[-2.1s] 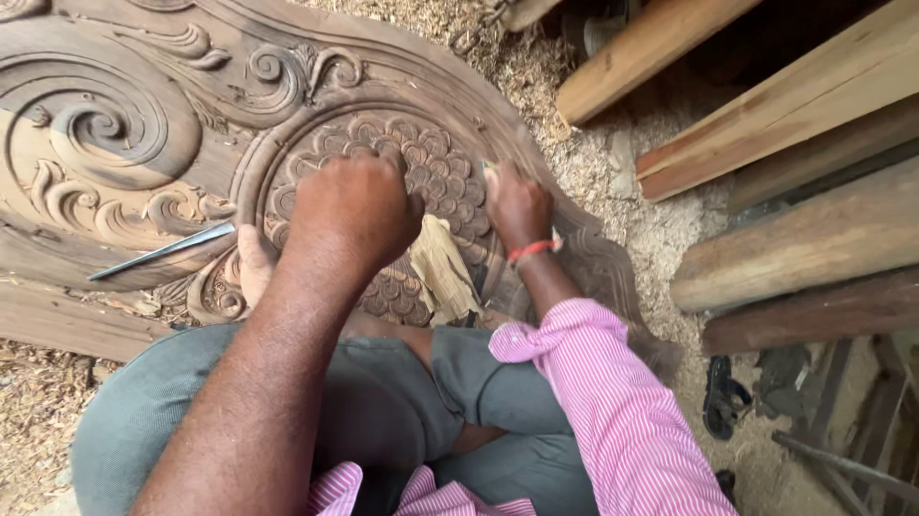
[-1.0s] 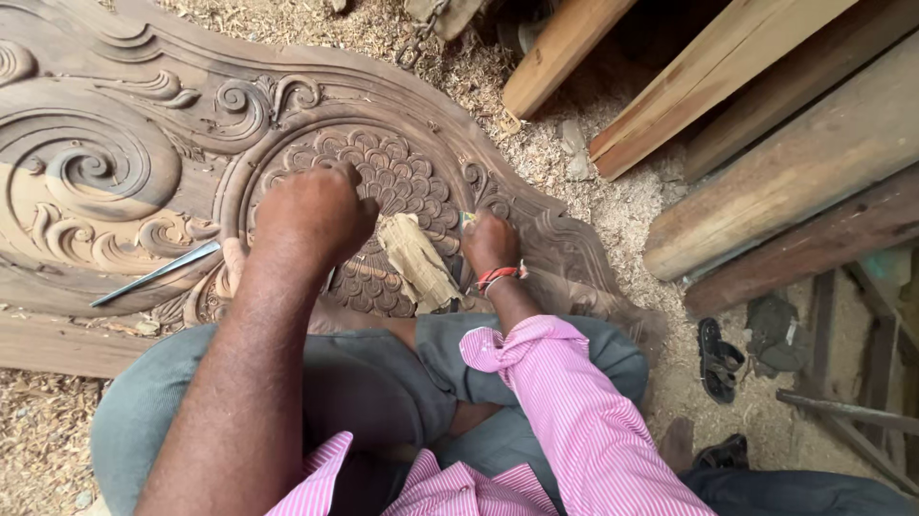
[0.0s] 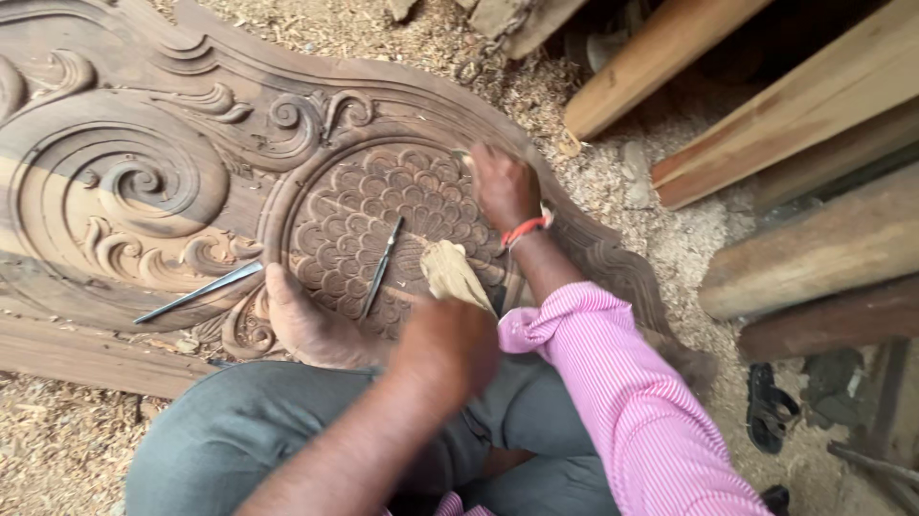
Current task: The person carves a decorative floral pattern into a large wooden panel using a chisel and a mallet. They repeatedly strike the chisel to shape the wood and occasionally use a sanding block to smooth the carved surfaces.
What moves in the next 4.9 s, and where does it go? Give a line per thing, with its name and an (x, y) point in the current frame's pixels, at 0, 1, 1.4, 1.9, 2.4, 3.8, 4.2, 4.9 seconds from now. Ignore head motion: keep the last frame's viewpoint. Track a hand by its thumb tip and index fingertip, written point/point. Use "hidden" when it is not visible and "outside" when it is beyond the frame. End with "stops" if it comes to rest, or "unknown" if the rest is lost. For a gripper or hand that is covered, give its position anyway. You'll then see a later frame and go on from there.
small green and yellow sanding disc: (468, 161) hidden hidden (300, 113) hidden hidden (506, 223) hidden
crumpled tan sandpaper sheet: (455, 278) (445, 279) (438, 272) (430, 270) (439, 273) (439, 268) (444, 277) (434, 285)
left hand: (479, 341)/(469, 342) (472, 337)/(464, 332) (478, 352)/(469, 347) (482, 383)/(481, 369) (473, 360)/(468, 357) (476, 340)/(470, 338) (481, 345)/(470, 340) (483, 368)/(479, 365)
right hand: (469, 161)/(478, 160) (501, 221)/(499, 203) (454, 189)/(456, 183) (304, 150)/(312, 146) (420, 137)/(409, 123) (435, 135)/(423, 121) (510, 234)/(512, 229) (375, 149)/(366, 144)

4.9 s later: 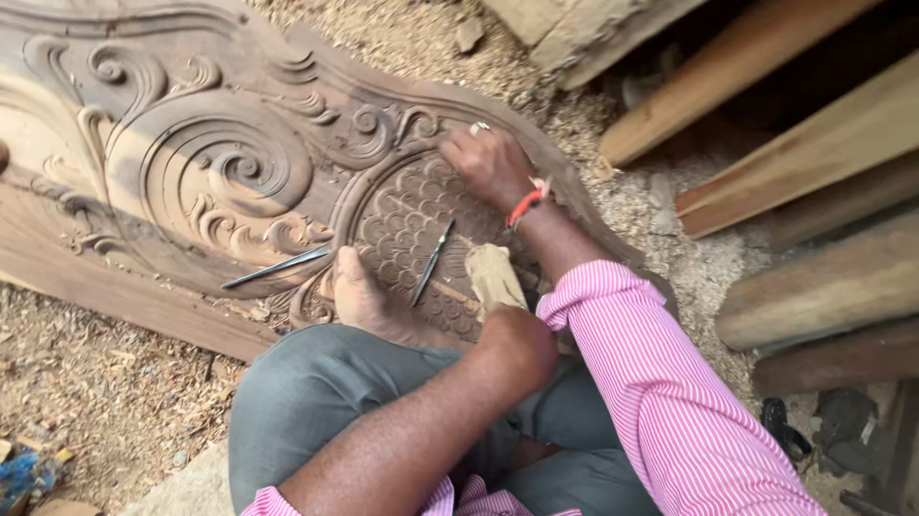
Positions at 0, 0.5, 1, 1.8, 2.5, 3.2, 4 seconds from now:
small green and yellow sanding disc: hidden hidden hidden (609, 342) (579, 259) (590, 250) (573, 218)
crumpled tan sandpaper sheet: (495, 280) (493, 274) (511, 280) (567, 362) (531, 323) (528, 307) (528, 296)
left hand: (538, 357)/(532, 356) (534, 369)/(535, 352) (539, 357)/(530, 356) (604, 336)/(590, 354) (569, 374)/(554, 363) (552, 364)/(537, 360) (572, 352)/(555, 344)
right hand: (456, 155)/(450, 151) (429, 145)/(429, 146) (555, 198)/(553, 184) (606, 329)/(596, 315) (585, 264)/(590, 261) (593, 263)/(595, 258) (582, 214)/(578, 215)

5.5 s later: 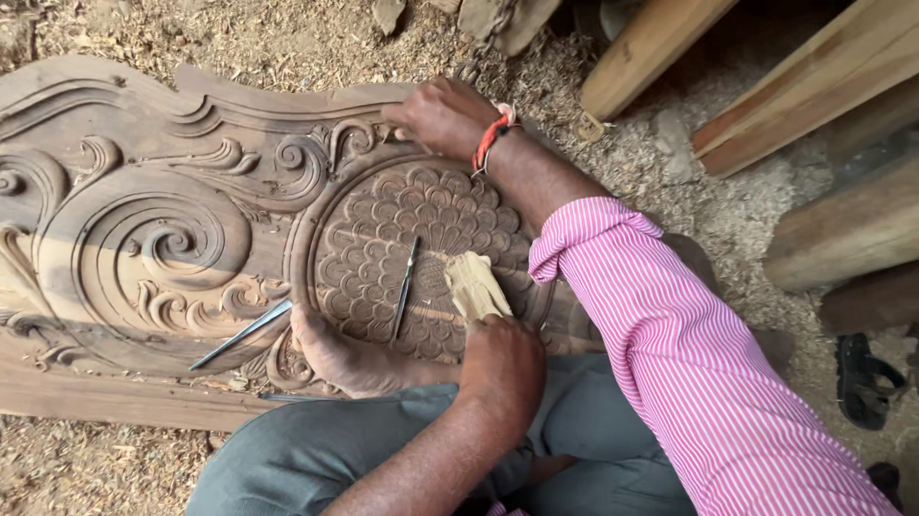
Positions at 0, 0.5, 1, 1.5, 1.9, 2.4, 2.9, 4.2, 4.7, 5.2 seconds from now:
small green and yellow sanding disc: (398, 133) (533, 169) (626, 312) (626, 303) (615, 331) (598, 330) (616, 284) (695, 260) (670, 291) (630, 327)
crumpled tan sandpaper sheet: (477, 290) (488, 289) (523, 345) (517, 354) (545, 394) (512, 380) (511, 377) (474, 268) (485, 302) (504, 297)
left hand: (522, 355)/(514, 336) (528, 356)/(519, 347) (517, 329)/(529, 297) (502, 325)/(489, 327) (574, 359)/(556, 335) (539, 351)/(517, 345) (495, 336)/(503, 314) (452, 289)/(444, 258) (483, 315)/(498, 302) (610, 360)/(595, 317)
right hand: (406, 116)/(405, 119) (538, 178)/(538, 165) (632, 307)/(630, 296) (639, 303)/(631, 289) (623, 324)/(616, 308) (608, 321)/(608, 310) (637, 277)/(635, 270) (693, 263)/(694, 258) (667, 292)/(672, 271) (628, 319)/(630, 299)

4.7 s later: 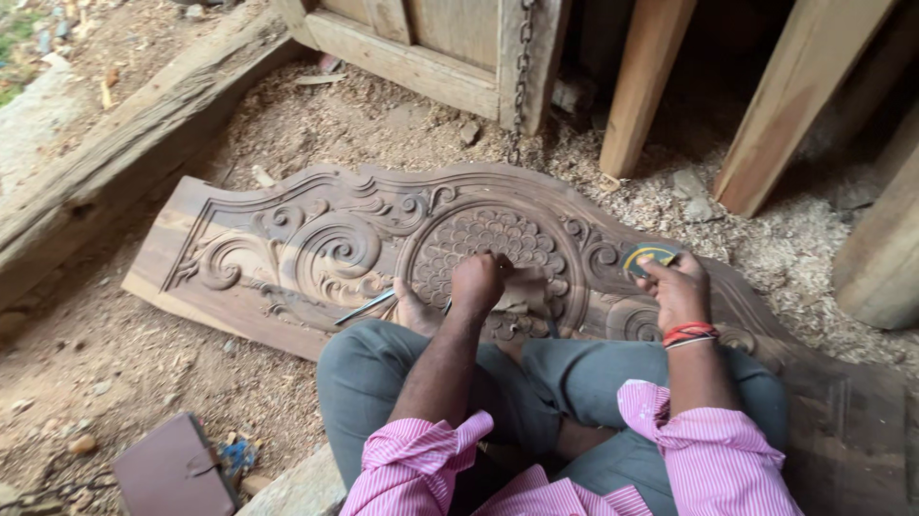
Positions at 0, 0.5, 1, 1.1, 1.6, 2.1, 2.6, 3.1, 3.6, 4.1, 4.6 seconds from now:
small green and yellow sanding disc: (650, 261) (596, 270) (516, 255) (507, 239) (533, 193) (542, 197) (550, 199) (548, 191) (544, 181) (538, 183) (534, 180)
crumpled tan sandpaper sheet: (523, 294) (549, 305) stops
left hand: (497, 270)/(509, 265) (570, 283)/(567, 262) (511, 241)/(522, 265) (500, 225)/(506, 247) (399, 149)/(405, 143) (424, 151)/(430, 145) (428, 151)/(433, 145) (420, 150)/(426, 142) (404, 147)/(409, 139) (401, 151)/(407, 143) (410, 152)/(415, 145)
right hand: (644, 259)/(651, 246) (595, 265)/(602, 256) (531, 258)/(514, 243) (520, 245)/(503, 232) (525, 217)/(521, 193) (536, 205)/(536, 189) (537, 199)/(544, 188) (532, 191)/(538, 181) (530, 185)/(536, 176) (524, 186)/(530, 179) (519, 184)/(526, 179)

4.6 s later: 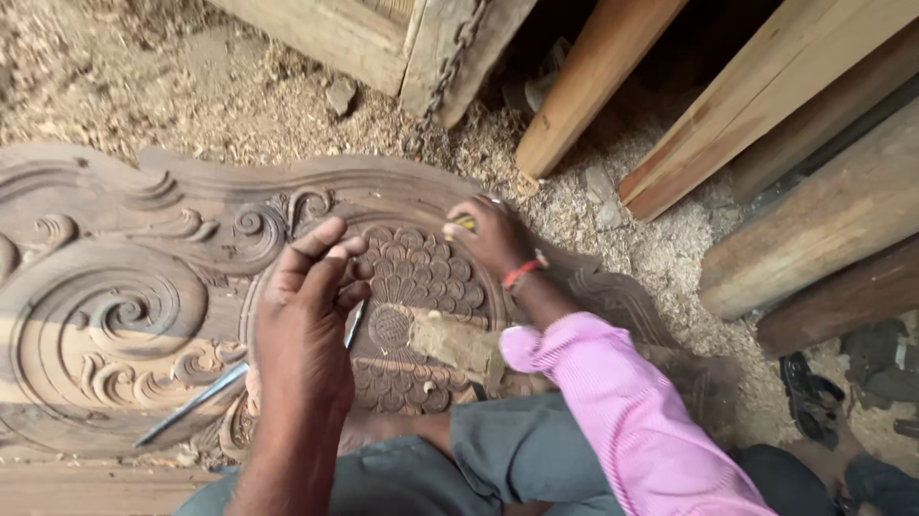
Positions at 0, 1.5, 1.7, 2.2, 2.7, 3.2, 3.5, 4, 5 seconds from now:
small green and yellow sanding disc: (465, 225) (564, 317) (556, 334) (515, 324) (513, 320) (515, 318) (478, 252) (482, 264) (497, 354)
left hand: (337, 251)/(337, 225) (500, 391)/(508, 327) (478, 367)/(489, 348) (443, 334)/(433, 339) (441, 345)/(436, 334) (440, 352)/(433, 340) (448, 354)/(445, 341) (444, 360)/(442, 345) (479, 319)/(481, 326)
right hand: (444, 229)/(453, 222) (562, 310)/(556, 304) (544, 352)/(544, 313) (505, 331)/(514, 311) (505, 309)/(517, 304) (505, 304)/(515, 301) (474, 243)/(488, 241) (478, 255)/(491, 254) (531, 361)/(517, 348)

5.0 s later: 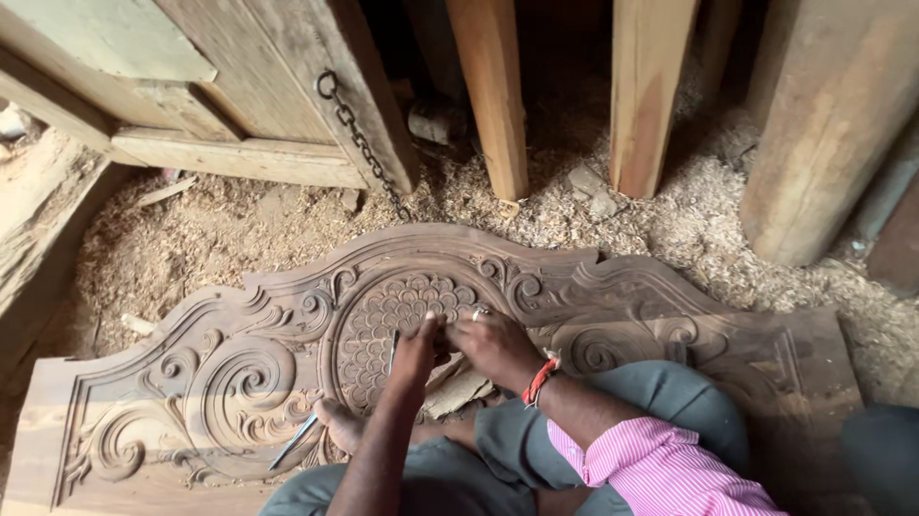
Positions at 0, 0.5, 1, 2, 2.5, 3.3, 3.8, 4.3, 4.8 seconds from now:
small green and yellow sanding disc: (447, 338) (401, 258) (374, 249) (394, 251) (398, 245) (454, 311) (486, 301) (388, 271) (443, 263)
left hand: (430, 314)/(449, 320) (313, 279)/(307, 264) (235, 284)/(224, 261) (222, 289)/(216, 265) (217, 286)/(212, 262) (371, 318)/(375, 296) (474, 314)/(485, 291) (400, 267)/(392, 265) (441, 265)/(444, 262)
right hand: (462, 337)/(450, 328) (400, 275)/(390, 254) (373, 257)/(366, 237) (389, 252)/(389, 238) (408, 254)/(399, 236) (477, 304)/(462, 301) (504, 290)/(493, 285) (526, 276)/(522, 276) (515, 283)/(516, 276)

